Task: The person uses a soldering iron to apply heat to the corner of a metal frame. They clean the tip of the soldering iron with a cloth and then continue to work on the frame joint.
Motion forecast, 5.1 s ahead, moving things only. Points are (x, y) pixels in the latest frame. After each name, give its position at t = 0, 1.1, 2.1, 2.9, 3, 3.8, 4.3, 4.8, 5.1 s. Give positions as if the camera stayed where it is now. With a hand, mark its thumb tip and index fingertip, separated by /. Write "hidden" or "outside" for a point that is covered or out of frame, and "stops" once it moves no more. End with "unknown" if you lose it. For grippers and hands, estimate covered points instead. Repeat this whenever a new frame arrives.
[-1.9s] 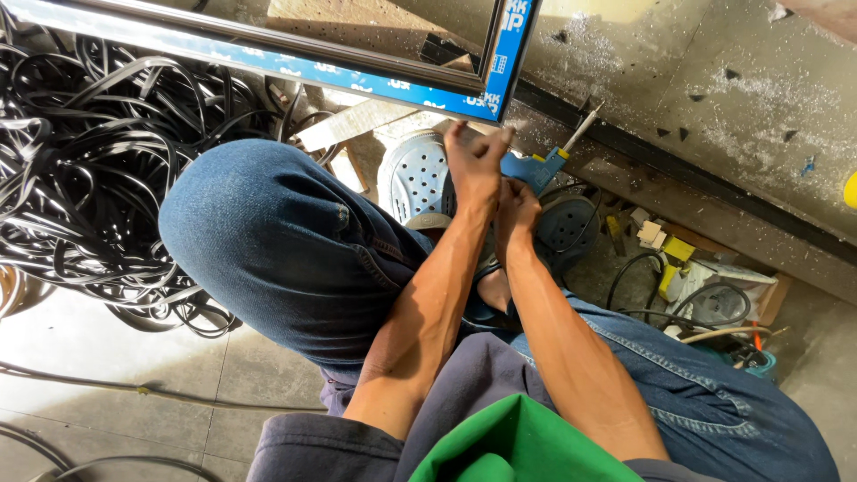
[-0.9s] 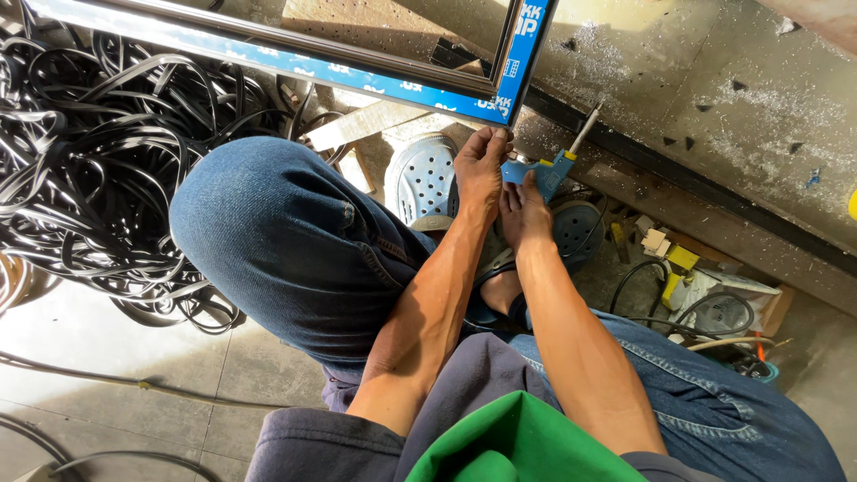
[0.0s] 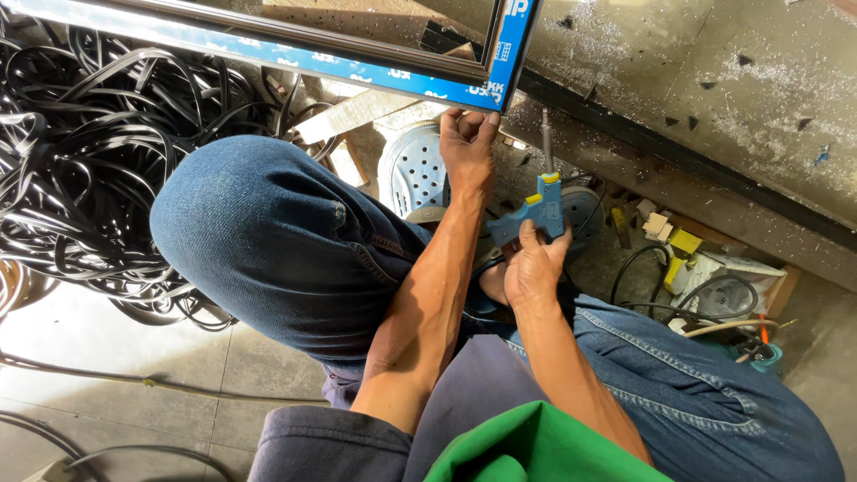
blue and yellow soldering gun: (549, 201) (533, 194) (532, 191) (532, 188) (532, 188) (531, 184) (531, 182) (557, 165) (558, 158)
right hand: (527, 216)/(562, 209) (517, 216)/(553, 202) (516, 214)/(550, 199) (520, 211)/(550, 195) (521, 211)/(551, 195) (520, 198)/(549, 197) (520, 196)/(543, 193) (537, 166)/(539, 177) (527, 178)/(522, 184)

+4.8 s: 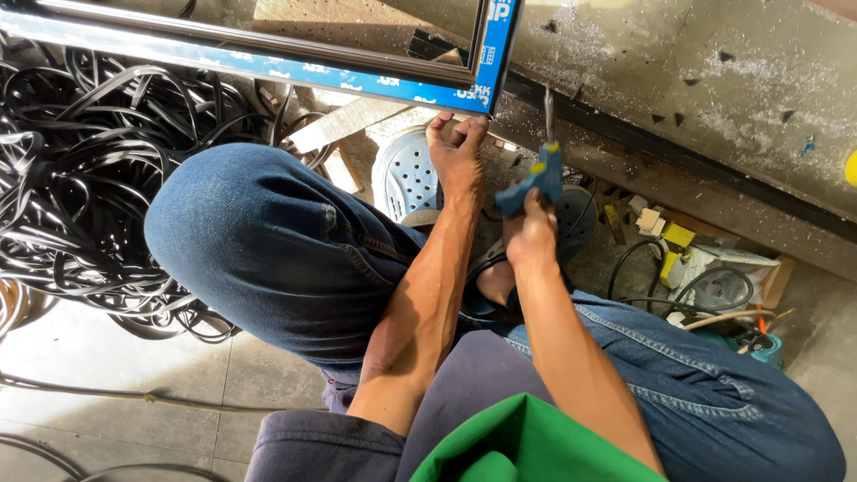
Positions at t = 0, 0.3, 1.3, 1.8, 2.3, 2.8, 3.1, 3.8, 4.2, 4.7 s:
blue and yellow soldering gun: (548, 166) (549, 160) (546, 162) (546, 162) (546, 162) (546, 162) (537, 173) (568, 175) (556, 161) (594, 165)
left hand: (486, 119)/(450, 113) (486, 119)/(449, 113) (489, 120)/(455, 113) (486, 123)/(454, 115) (485, 129)/(467, 118) (497, 122)/(496, 128) (496, 125)/(497, 127) (495, 126)/(498, 132) (467, 137)/(478, 145) (496, 119)/(468, 116)
right hand: (529, 168)/(531, 179) (520, 181)/(516, 187) (502, 108)/(497, 110) (498, 112)/(497, 118) (505, 114)/(504, 116) (511, 172)/(505, 177) (519, 153)/(503, 173) (539, 158)/(538, 173) (522, 187)/(573, 180) (586, 194)/(583, 194)

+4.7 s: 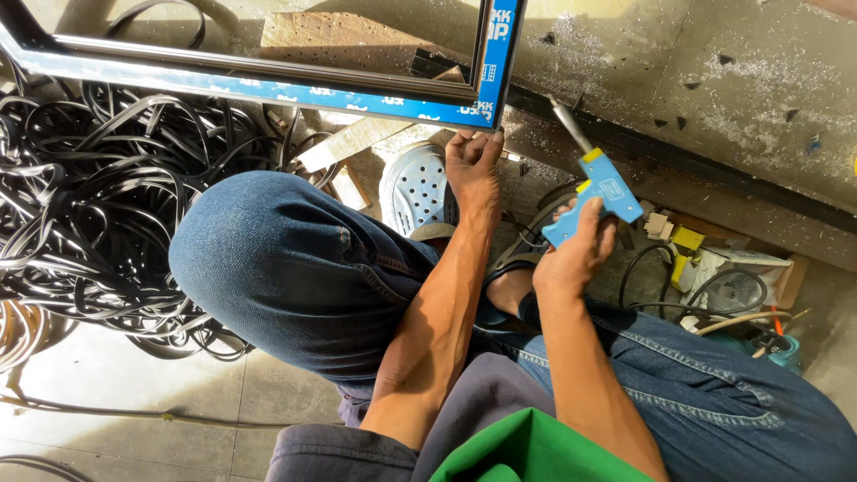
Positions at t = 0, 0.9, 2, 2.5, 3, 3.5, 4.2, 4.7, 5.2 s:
blue and yellow soldering gun: (603, 175) (561, 202) (548, 197) (545, 196) (542, 197) (542, 197) (543, 198) (563, 204) (576, 198)
left hand: (501, 131)/(473, 129) (493, 133)/(481, 134) (490, 129)/(465, 128) (489, 129)/(464, 129) (490, 129)/(464, 127) (491, 128)/(465, 127) (490, 129)/(464, 128) (495, 128)/(461, 127) (499, 127)/(456, 125)
right hand: (595, 201)/(592, 201) (550, 223)/(554, 221) (537, 216)/(538, 215) (534, 215)/(532, 215) (532, 213)/(527, 215) (531, 214)/(525, 216) (532, 213)/(525, 216) (551, 221)/(550, 218) (562, 217)/(558, 214)

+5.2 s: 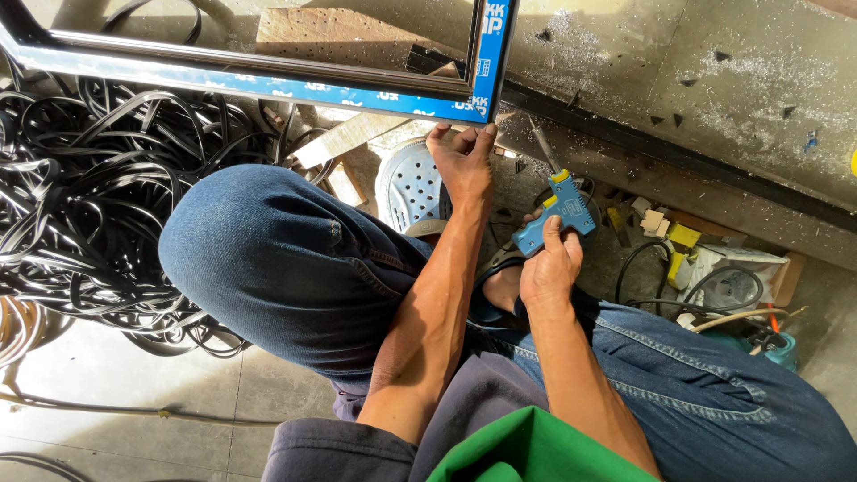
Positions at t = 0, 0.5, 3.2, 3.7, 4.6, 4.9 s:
blue and yellow soldering gun: (568, 194) (567, 191) hidden hidden (629, 220) (562, 221)
left hand: (492, 125)/(450, 122) (496, 133)/(483, 129) (441, 175)/(445, 179) (456, 195)/(460, 195) (398, 249)/(404, 243) (528, 258)/(529, 245)

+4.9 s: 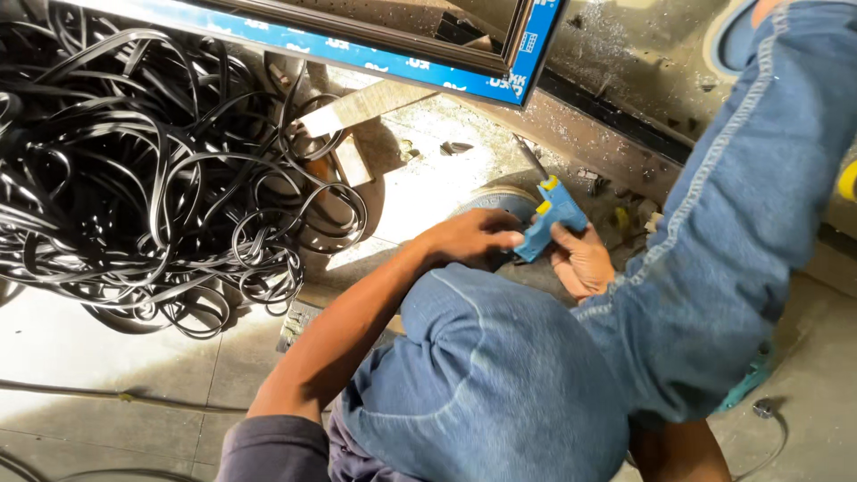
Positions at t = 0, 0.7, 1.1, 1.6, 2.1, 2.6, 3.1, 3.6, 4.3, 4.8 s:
blue and yellow soldering gun: (560, 202) (543, 181) (551, 178) (546, 174) (537, 177) (537, 174) (538, 172) (543, 164) stops
left hand: (526, 237)/(524, 227) (512, 225)/(507, 215) (518, 217)/(515, 205) (502, 108)/(479, 95) (504, 94)/(484, 82) (503, 93)/(478, 73) stops

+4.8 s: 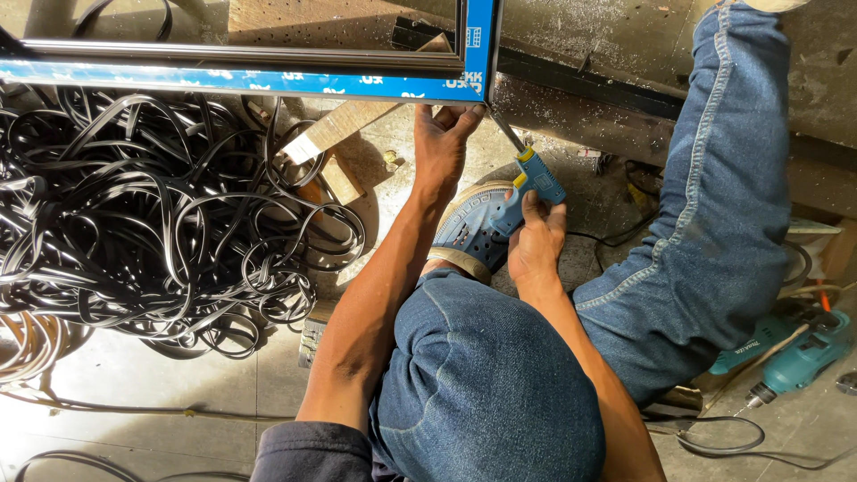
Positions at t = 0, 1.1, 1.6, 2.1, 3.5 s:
right hand: (526, 186)/(537, 188) (526, 183)/(553, 179) (526, 188)/(555, 183) (537, 192)/(583, 200) (527, 191)/(571, 200)

